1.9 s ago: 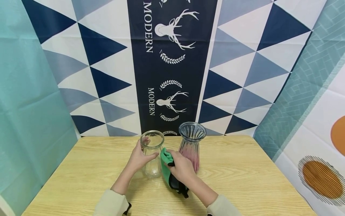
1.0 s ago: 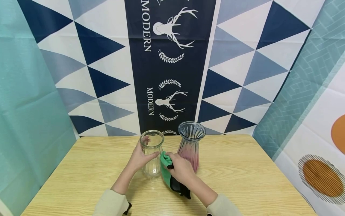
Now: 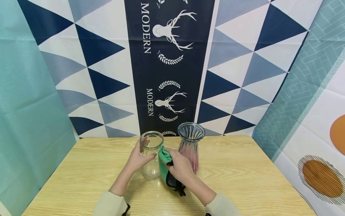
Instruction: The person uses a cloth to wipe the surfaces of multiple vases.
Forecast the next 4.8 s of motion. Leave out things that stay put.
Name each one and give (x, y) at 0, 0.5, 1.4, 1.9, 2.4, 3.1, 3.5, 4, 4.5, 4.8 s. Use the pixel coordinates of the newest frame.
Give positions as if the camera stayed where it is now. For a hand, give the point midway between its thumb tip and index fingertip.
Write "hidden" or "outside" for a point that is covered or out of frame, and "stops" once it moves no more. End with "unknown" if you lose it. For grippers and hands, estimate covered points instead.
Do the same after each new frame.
green and black cloth: (168, 172) (170, 176) (172, 181) (170, 174) (171, 179) (168, 172) (169, 177) (169, 175) (168, 174) (171, 179)
right hand: (169, 156) (172, 160) (172, 167) (172, 159) (171, 165) (172, 157) (171, 162) (172, 159) (171, 159) (172, 164)

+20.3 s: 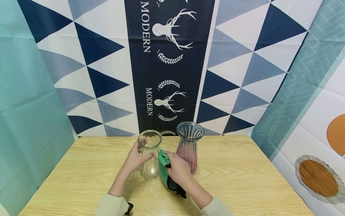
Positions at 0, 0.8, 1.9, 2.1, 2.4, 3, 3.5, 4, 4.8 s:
green and black cloth: (168, 175) (167, 175) (167, 175) (169, 177) (166, 172) (166, 173) (165, 168) (164, 171) (164, 167)
right hand: (171, 160) (171, 160) (170, 160) (170, 162) (171, 157) (170, 159) (171, 154) (169, 156) (171, 152)

